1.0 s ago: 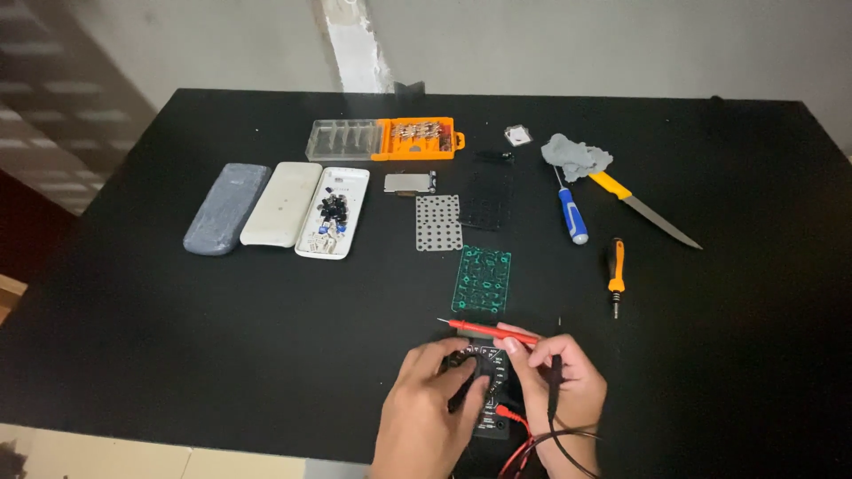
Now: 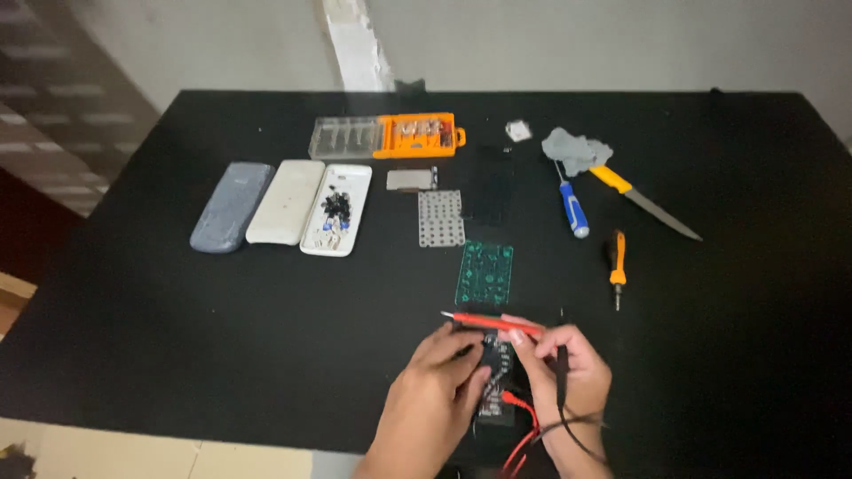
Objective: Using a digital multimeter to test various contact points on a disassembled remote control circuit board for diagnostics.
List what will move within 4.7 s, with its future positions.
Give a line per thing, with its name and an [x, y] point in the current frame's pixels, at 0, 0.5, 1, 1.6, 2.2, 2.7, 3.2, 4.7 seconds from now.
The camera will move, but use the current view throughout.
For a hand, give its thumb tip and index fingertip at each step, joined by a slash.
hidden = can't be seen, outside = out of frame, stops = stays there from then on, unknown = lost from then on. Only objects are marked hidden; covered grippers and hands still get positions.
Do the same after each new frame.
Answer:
green circuit board: [485, 273] [485, 273] [485, 273] [485, 273] [485, 273] [485, 273] [492, 267] [494, 252]
right hand: [514, 333]/[534, 359] [523, 326]/[543, 354] [516, 325]/[530, 342] [519, 323]/[537, 346] [512, 326]/[529, 348] [534, 322]/[549, 344] [527, 330]/[541, 342] [522, 327]/[537, 341]

